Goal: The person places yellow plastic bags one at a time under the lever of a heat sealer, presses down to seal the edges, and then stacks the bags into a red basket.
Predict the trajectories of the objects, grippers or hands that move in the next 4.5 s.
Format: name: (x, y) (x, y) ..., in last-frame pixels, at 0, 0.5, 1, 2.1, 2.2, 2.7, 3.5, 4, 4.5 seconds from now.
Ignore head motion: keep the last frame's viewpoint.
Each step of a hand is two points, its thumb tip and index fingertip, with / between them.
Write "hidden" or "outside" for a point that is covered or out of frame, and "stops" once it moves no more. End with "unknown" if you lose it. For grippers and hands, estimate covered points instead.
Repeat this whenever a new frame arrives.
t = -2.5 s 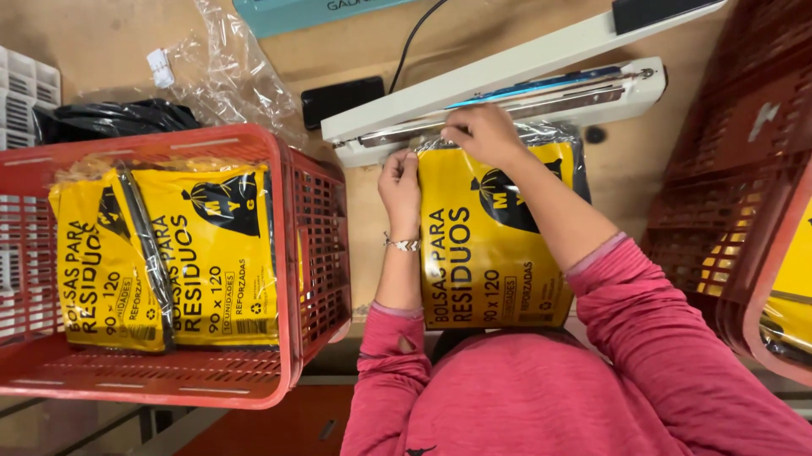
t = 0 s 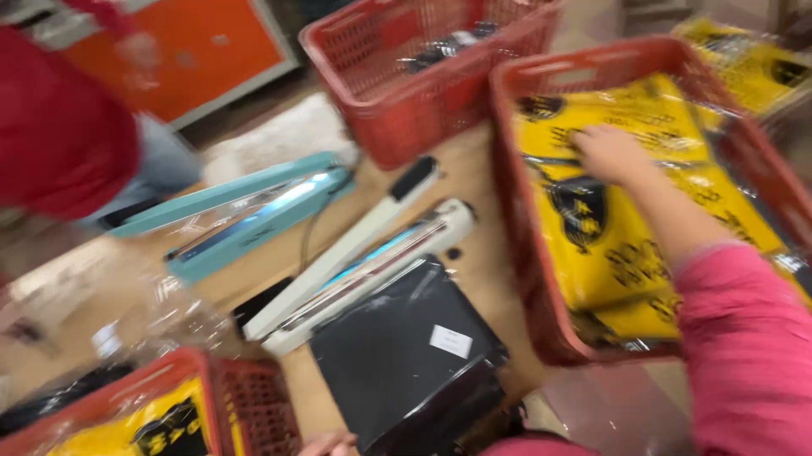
white heat sealer with lever: (355, 266) (355, 266) (355, 266) (355, 266) (355, 266) (355, 266) (355, 266) (355, 266) (354, 282)
yellow pack of trash bags: (609, 127) (570, 136) (456, 207) (394, 367) (394, 368) (395, 370) (390, 360) (387, 361) (397, 363)
left hand: (347, 453)/(353, 448) (350, 438)/(340, 434) (436, 378)/(364, 322) (332, 362)/(329, 365) (326, 340)/(321, 344) (310, 331)/(313, 336) (305, 321)/(302, 317) (305, 319)/(299, 325) (303, 325)/(299, 337)
right hand: (584, 156)/(578, 142) (579, 138)/(570, 125) (454, 171)/(483, 155) (410, 314)/(417, 296) (409, 296)/(421, 283) (413, 274)/(412, 273) (399, 257)/(388, 258) (366, 265)/(371, 263) (340, 259)/(361, 257)

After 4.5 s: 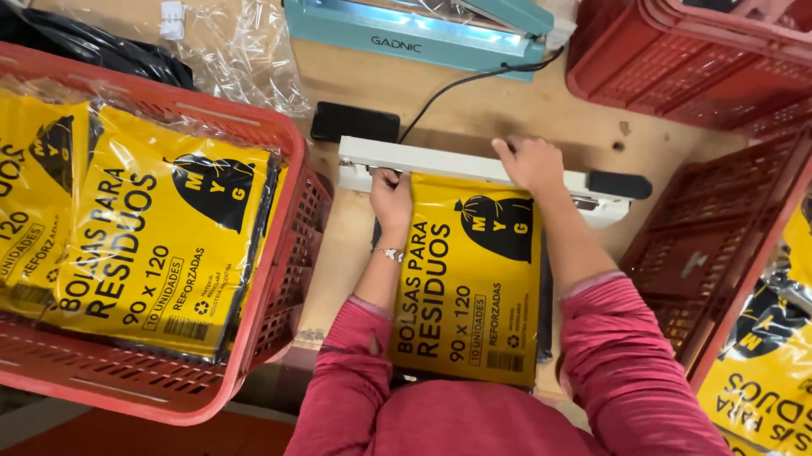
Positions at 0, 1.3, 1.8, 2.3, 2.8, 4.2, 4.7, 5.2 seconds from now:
white heat sealer with lever: (488, 175) (479, 170) (481, 168) (488, 167) (527, 189) stops
yellow pack of trash bags: (469, 279) (473, 277) (474, 275) (473, 268) (466, 274) (216, 132) (159, 236) (159, 236)
left hand: (404, 173)/(394, 182) (430, 236)/(411, 232) (428, 237)/(410, 235) (427, 238)/(408, 232) (409, 276)/(404, 259) outside unknown
right hand: (496, 141)/(510, 152) (479, 156)/(503, 157) (479, 155)/(503, 157) (498, 136)/(510, 131) (506, 257)/(525, 240) (304, 122)/(303, 95) outside outside

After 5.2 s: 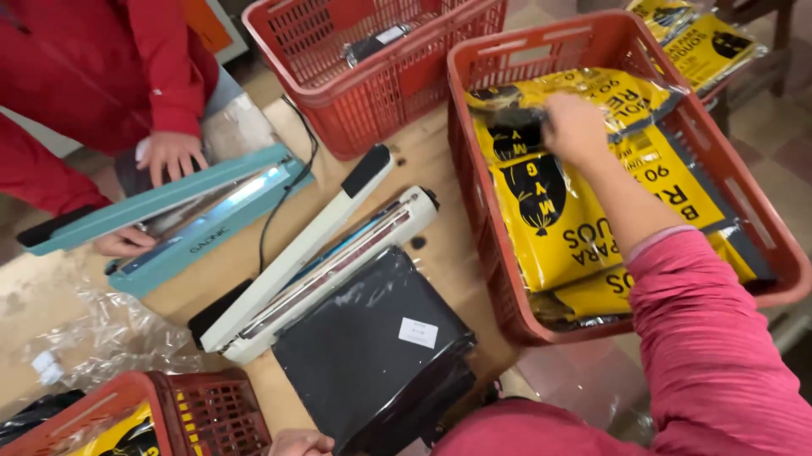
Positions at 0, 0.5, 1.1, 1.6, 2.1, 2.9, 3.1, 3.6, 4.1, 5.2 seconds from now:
white heat sealer with lever: (317, 260) (317, 260) (317, 260) (317, 260) (317, 260) (317, 260) (317, 260) (329, 273) stops
yellow pack of trash bags: (577, 108) (492, 86) (295, 405) (348, 389) (352, 377) (351, 355) (363, 354) (367, 358) (369, 348) (364, 342)
left hand: (329, 443)/(326, 448) (414, 290)/(353, 263) (255, 438)/(248, 434) (271, 357)/(274, 352) (268, 343)/(263, 345) (267, 337)/(261, 346) (268, 334)/(262, 345) (271, 337)/(266, 349) (289, 342)/(294, 343) (289, 349)/(296, 351)
right hand: (550, 116)/(554, 108) (436, 105)/(462, 57) (355, 337)/(361, 290) (363, 286)/(368, 287) (374, 273)/(377, 269) (358, 249)/(357, 246) (333, 249)/(340, 257) (307, 260)/(337, 248) (313, 275)/(341, 245) (312, 270)/(338, 245)

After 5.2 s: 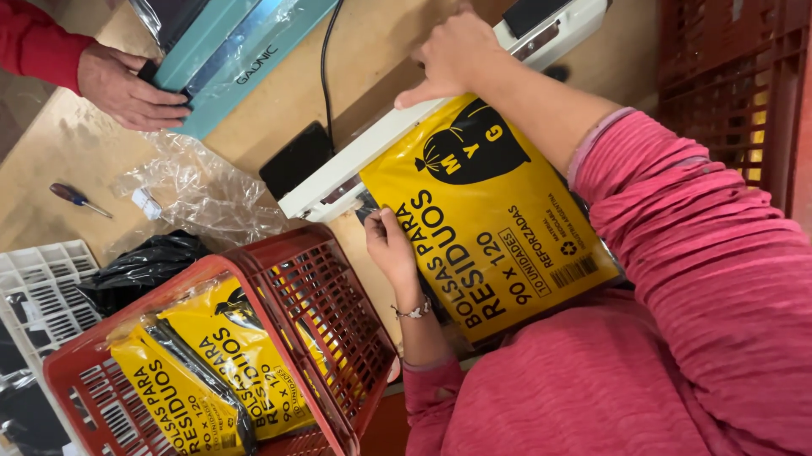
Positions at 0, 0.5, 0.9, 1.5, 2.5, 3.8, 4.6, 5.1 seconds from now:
white heat sealer with lever: (438, 111) (436, 114) (422, 101) (375, 133) (419, 148) stops
yellow pack of trash bags: (488, 215) (490, 217) (488, 201) (487, 180) (432, 243) (409, 202) (259, 374) (259, 374)
left hand: (386, 212)/(393, 213) (390, 214)/(392, 214) (412, 221)/(390, 222) (399, 242)/(395, 239) (356, 363)/(352, 360) outside unknown
right hand: (401, 105)/(433, 59) (401, 105)/(434, 65) (394, 104)/(419, 56) (324, 144)/(328, 123) (260, 338)/(316, 325) (423, 249)/(402, 230) (282, 451)/(262, 413) outside

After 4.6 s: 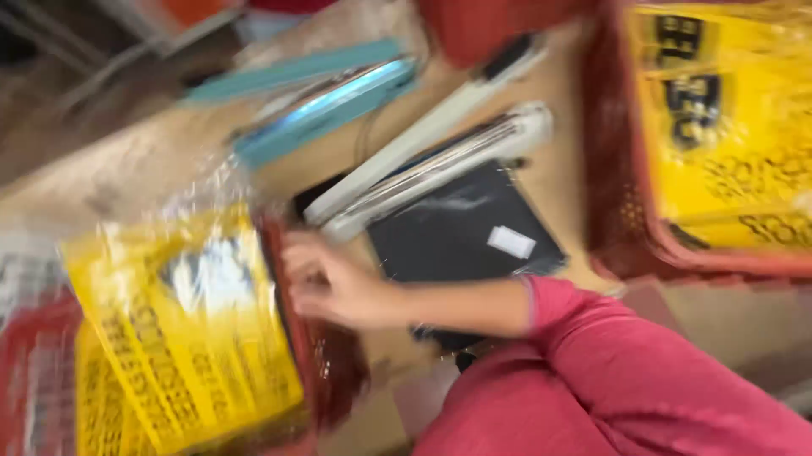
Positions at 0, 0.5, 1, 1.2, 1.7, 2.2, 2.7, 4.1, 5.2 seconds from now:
white heat sealer with lever: (425, 149) (425, 149) (425, 149) (425, 149) (425, 149) (425, 149) (425, 149) (425, 149) (407, 199)
yellow pack of trash bags: (736, 146) (736, 146) (795, 107) outside (453, 241) (454, 296) (452, 297) (444, 284) (441, 287)
right hand: (299, 290)/(293, 264) (669, 130)/(667, 71) outside outside (513, 169)/(534, 131) (455, 211)/(474, 217) (472, 191)/(473, 196) (424, 173)/(424, 172) (400, 175)/(418, 176)

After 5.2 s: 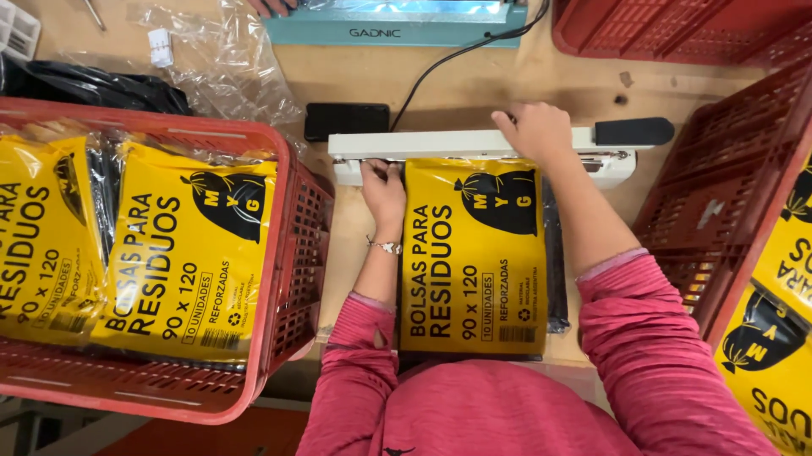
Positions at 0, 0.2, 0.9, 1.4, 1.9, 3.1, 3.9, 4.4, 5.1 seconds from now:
white heat sealer with lever: (488, 146) (491, 147) (488, 153) (486, 155) (483, 151) (484, 151) (490, 145) (610, 172) (610, 172)
yellow pack of trash bags: (473, 256) (475, 257) (468, 261) (478, 260) (480, 259) (482, 260) (473, 245) (453, 266) (170, 115)
left hand: (392, 164)/(384, 167) (409, 172)/(392, 173) (396, 172)/(387, 174) (424, 211)/(402, 208) (422, 215)/(401, 213) (424, 216)/(404, 219) (421, 232)/(408, 218) (376, 289)/(376, 276) outside
right hand: (495, 114)/(511, 123) (499, 115)/(513, 124) (498, 124)/(513, 134) (485, 138)/(511, 139) (485, 137)/(515, 133) (487, 135)/(517, 134) (488, 94)/(492, 86) (451, 197)/(482, 219) outside

